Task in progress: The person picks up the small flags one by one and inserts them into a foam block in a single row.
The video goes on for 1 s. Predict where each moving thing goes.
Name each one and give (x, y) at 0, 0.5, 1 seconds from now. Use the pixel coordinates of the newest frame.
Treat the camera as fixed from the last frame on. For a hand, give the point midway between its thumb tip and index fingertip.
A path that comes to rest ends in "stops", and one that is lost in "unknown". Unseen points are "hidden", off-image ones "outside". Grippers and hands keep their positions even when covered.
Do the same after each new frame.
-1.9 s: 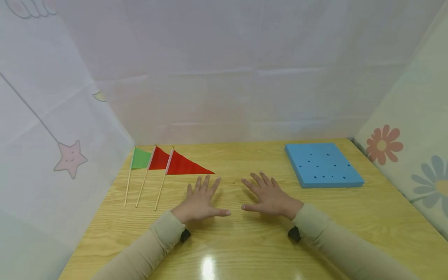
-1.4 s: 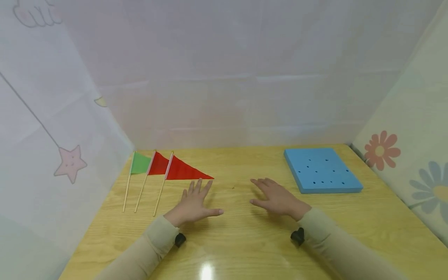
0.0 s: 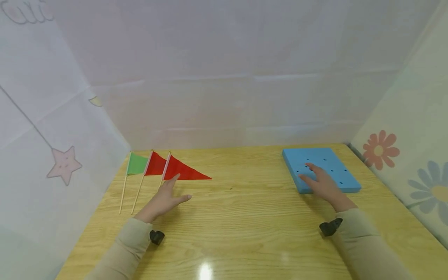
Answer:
left hand: (189, 186) (177, 182) (171, 183)
right hand: (307, 170) (330, 167) (351, 170)

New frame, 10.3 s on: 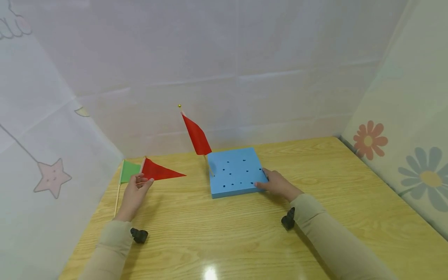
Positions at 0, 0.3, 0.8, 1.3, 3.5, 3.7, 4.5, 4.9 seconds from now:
red triangular flag on a stick: (151, 171) (151, 171) (151, 171) (151, 171) (152, 172) (151, 171) (142, 146) (148, 139)
left hand: (152, 178) (144, 179) (133, 188) (130, 192) (133, 203) (136, 202) (153, 184) (160, 174)

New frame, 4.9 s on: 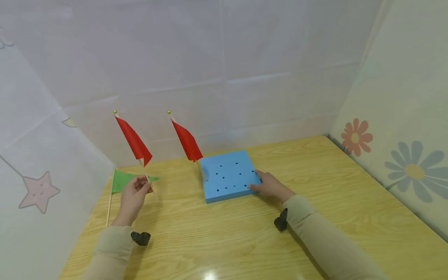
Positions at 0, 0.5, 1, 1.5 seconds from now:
red triangular flag on a stick: (138, 146) (154, 136) (174, 133) (193, 131)
left hand: (153, 181) (171, 171) (188, 165) (204, 166)

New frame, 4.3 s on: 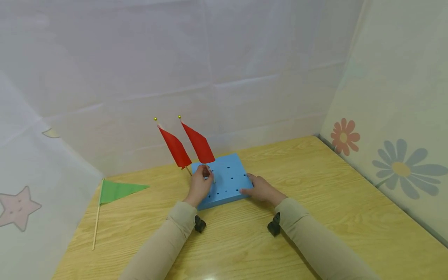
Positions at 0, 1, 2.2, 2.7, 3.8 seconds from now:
left hand: (216, 173) (207, 184) (145, 194) (127, 200) (102, 212)

